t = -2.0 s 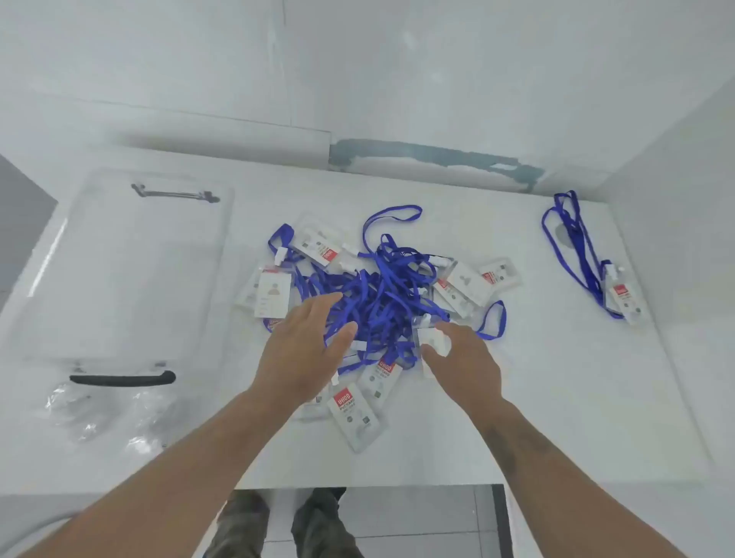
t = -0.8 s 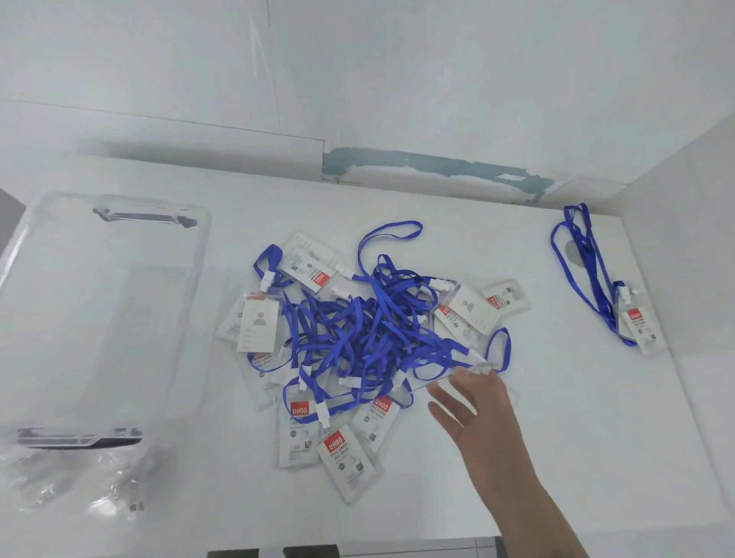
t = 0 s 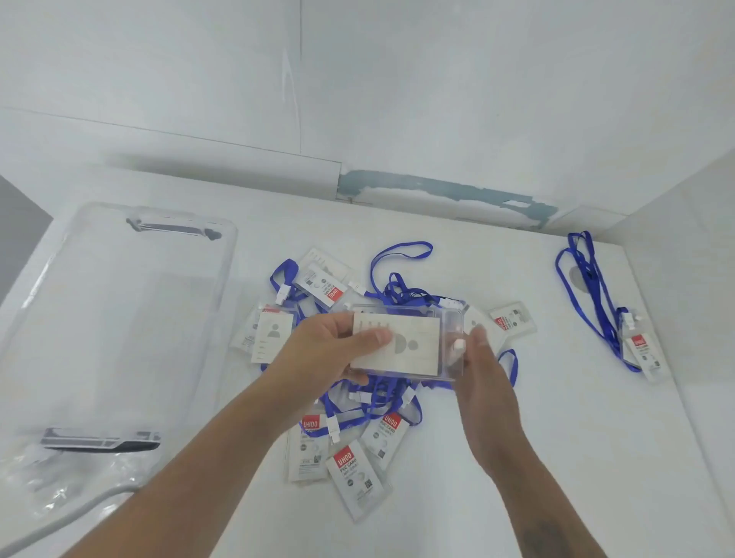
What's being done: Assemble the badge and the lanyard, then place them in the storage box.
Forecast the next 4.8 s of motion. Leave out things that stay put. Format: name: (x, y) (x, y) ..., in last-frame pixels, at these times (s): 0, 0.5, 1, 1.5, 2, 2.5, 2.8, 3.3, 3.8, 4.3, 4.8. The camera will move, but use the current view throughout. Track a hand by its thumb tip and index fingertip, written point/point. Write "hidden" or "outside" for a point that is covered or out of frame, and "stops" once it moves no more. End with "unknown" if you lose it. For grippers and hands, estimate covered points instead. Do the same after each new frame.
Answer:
clear badge holder with blue lanyard: (402, 343) (355, 317) (358, 322) (370, 376) (363, 353) (380, 386) (356, 336) (363, 390) (347, 397) (253, 337) (163, 297)
left hand: (384, 332)/(390, 331) (336, 306)/(346, 308) (346, 310)/(349, 319) (357, 362)/(364, 363) (352, 336)/(353, 345) (373, 368)/(377, 363) (342, 329)/(349, 326) (354, 371)/(360, 373) (359, 388)/(351, 361) (244, 316)/(237, 313) (125, 280)/(135, 289)
right hand: (458, 323)/(424, 336) (439, 332)/(430, 327) (351, 366)/(358, 389) (389, 327)/(387, 324) (353, 393)/(363, 415) (391, 347)/(391, 343) (365, 382)/(363, 415) (372, 370)/(381, 363) (342, 372)/(351, 344) (277, 332)/(287, 308) (180, 273)/(183, 249)

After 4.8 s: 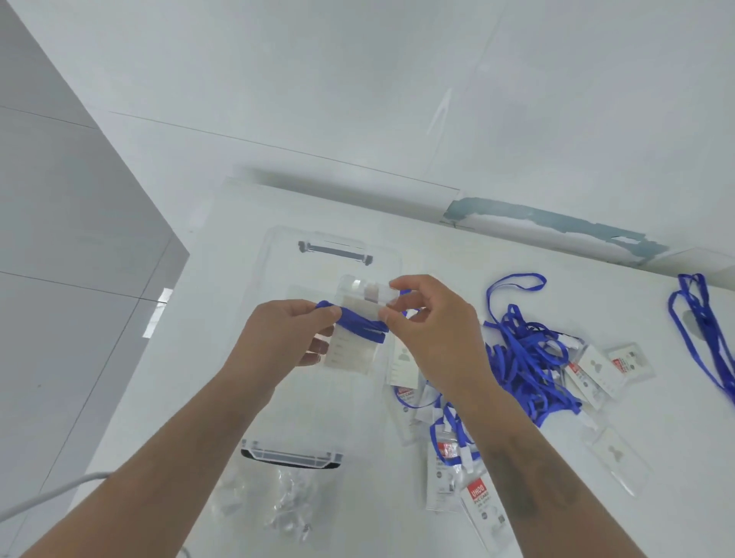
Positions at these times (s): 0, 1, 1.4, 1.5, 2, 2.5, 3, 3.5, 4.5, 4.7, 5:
clear badge holder with blue lanyard: (488, 511) (488, 511) (488, 511) (488, 511) (488, 511) (488, 511) (488, 511) (498, 508) (562, 401) (575, 394) (605, 357)
left hand: (334, 309)/(340, 318) (326, 313)/(330, 314) (328, 306)/(315, 293) (326, 301)/(313, 284) (447, 296)/(447, 273) (543, 397)/(545, 372) (492, 456)/(491, 441) (493, 452)/(489, 440) (559, 380)/(564, 376) (574, 374)/(578, 370) (603, 373)/(598, 373)
right hand: (384, 308)/(389, 284) (398, 307)/(390, 301) (468, 310)/(464, 301) (485, 312)/(481, 304) (589, 362)/(584, 349) (633, 431)/(625, 415) (513, 505)/(517, 475) (509, 500)/(521, 492) (604, 444)/(595, 419) (638, 452)/(602, 431) (656, 427)/(647, 427)

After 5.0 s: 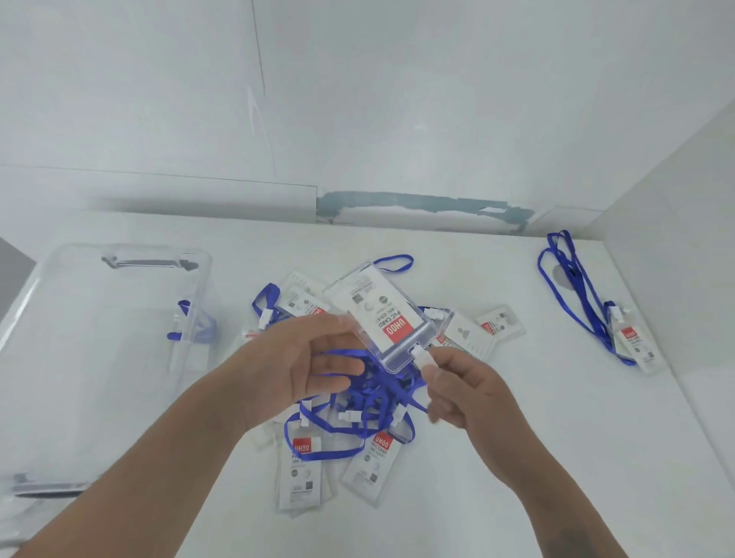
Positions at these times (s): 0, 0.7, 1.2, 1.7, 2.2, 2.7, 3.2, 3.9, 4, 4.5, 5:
clear badge holder with blue lanyard: (380, 313) (362, 331) (383, 284) (371, 273) (372, 287) (338, 259) (354, 303) (340, 303) (349, 315) (345, 282) (302, 308)
left hand: (356, 326)/(366, 329) (346, 331)/(357, 327) (367, 290)/(377, 285) (354, 264)/(366, 270) (344, 286)/(356, 288) (321, 253)/(327, 251) (349, 299)/(349, 299) (328, 293)/(334, 290) (337, 306)/(342, 302) (329, 292)/(338, 291) (288, 282)/(295, 275)
right hand: (421, 371)/(413, 374) (447, 357)/(430, 341) (411, 313)/(398, 331) (363, 299)/(388, 316) (372, 244)/(371, 244) (332, 312)/(323, 302) (369, 245)/(367, 249) (344, 276)/(338, 280) (348, 273)/(349, 273) (383, 264)/(346, 268) (306, 295)/(311, 299)

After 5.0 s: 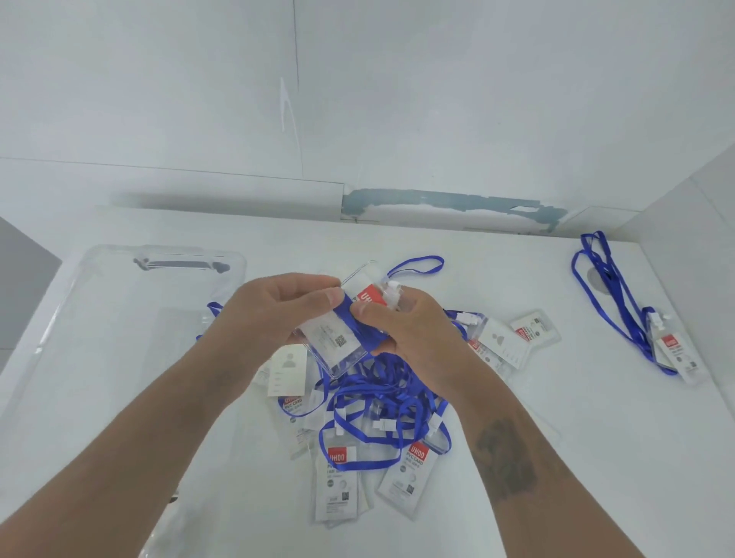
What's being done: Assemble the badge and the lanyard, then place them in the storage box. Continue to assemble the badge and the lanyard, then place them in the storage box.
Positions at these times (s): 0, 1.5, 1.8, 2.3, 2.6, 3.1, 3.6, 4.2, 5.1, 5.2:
clear badge holder with blue lanyard: (349, 320) (164, 357) (206, 374) (201, 376) (195, 368) stops
clear badge holder with blue lanyard: (336, 481) (336, 481) (336, 481) (336, 481) (336, 481) (336, 481) (336, 481) (336, 474) (361, 312) (370, 307)
left hand: (335, 293)/(341, 285) (168, 358)/(164, 356) (197, 372)/(193, 373) (194, 363)/(177, 358) (162, 303)/(159, 303) (250, 276)/(252, 265) (306, 409)/(314, 394) (324, 463)/(310, 469) (333, 303)/(331, 295) (335, 300)/(339, 293)
right hand: (352, 306)/(353, 308) (208, 294)/(188, 301) (196, 304)/(181, 308) (188, 276)/(182, 287) (218, 253)/(214, 256) (364, 308)/(357, 298) (366, 403)/(358, 392) (357, 422)/(348, 415) (397, 311)/(397, 296) (409, 301)/(406, 285)

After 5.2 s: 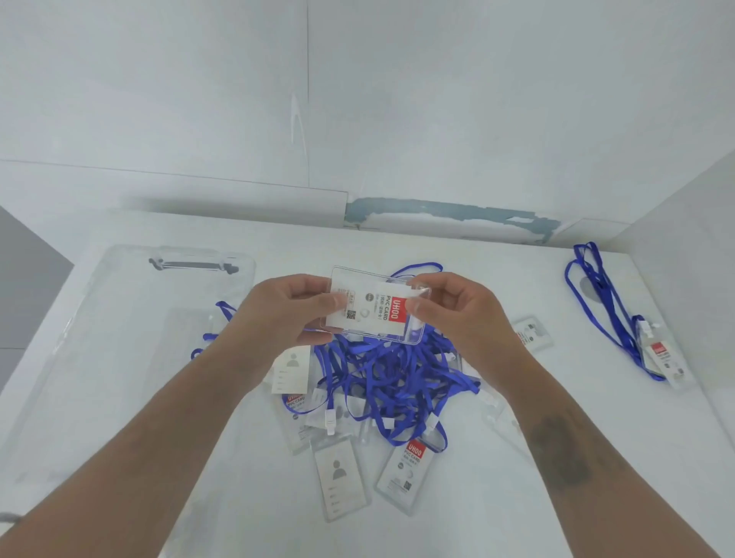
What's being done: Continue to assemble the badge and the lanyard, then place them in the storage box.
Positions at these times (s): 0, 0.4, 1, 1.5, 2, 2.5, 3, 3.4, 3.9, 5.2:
clear badge holder with blue lanyard: (374, 306) (368, 261) (381, 332) (381, 293) (368, 320) (378, 348) (341, 308) (370, 347) (344, 308) (170, 375)
left hand: (343, 298)/(346, 292) (346, 271)/(353, 265) (362, 321)/(369, 321) (358, 293)/(370, 293) (348, 313)/(350, 310) (354, 338)/(369, 340) (323, 307)/(328, 308) (344, 337)/(360, 342) (324, 321)/(330, 318) (152, 359)/(148, 363)
right hand: (411, 301)/(409, 286) (425, 291)/(396, 295) (386, 296)/(385, 305) (374, 332)/(376, 365) (393, 295)/(391, 303) (387, 289)/(400, 313) (366, 339)/(365, 352) (382, 302)/(385, 302) (394, 261)/(348, 280) (176, 325)/(175, 331)

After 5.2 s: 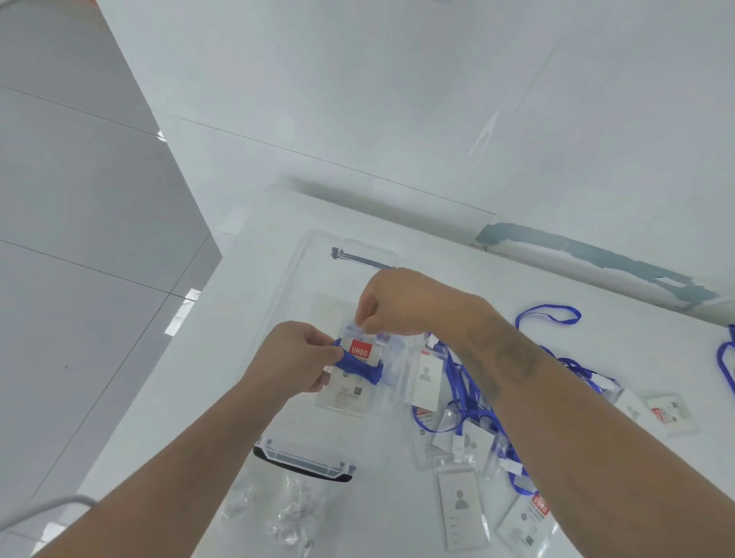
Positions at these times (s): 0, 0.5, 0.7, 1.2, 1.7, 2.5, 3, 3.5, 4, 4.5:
clear badge holder with blue lanyard: (356, 370) (345, 405) (348, 408) stops
clear badge holder with blue lanyard: (463, 507) (463, 507) (463, 507) (463, 507) (463, 507) (463, 507) (457, 510) (444, 518) (443, 526) (485, 426)
left hand: (335, 349)/(333, 353) (329, 393)/(321, 394) (332, 399)/(320, 395) (336, 394)/(319, 386) (330, 352)/(317, 324) (513, 377)/(524, 368) (446, 484)/(436, 472) (438, 477)/(431, 453) (436, 475)/(437, 458) (486, 445)/(486, 446)
right hand: (363, 323)/(357, 327) (361, 366)/(365, 356) (360, 361)/(363, 351) (362, 338)/(361, 336) (442, 253)/(439, 272) (605, 393)/(593, 402) (484, 489)/(475, 464) (462, 468)/(461, 449) (448, 452)/(467, 463) (540, 408)/(535, 418)

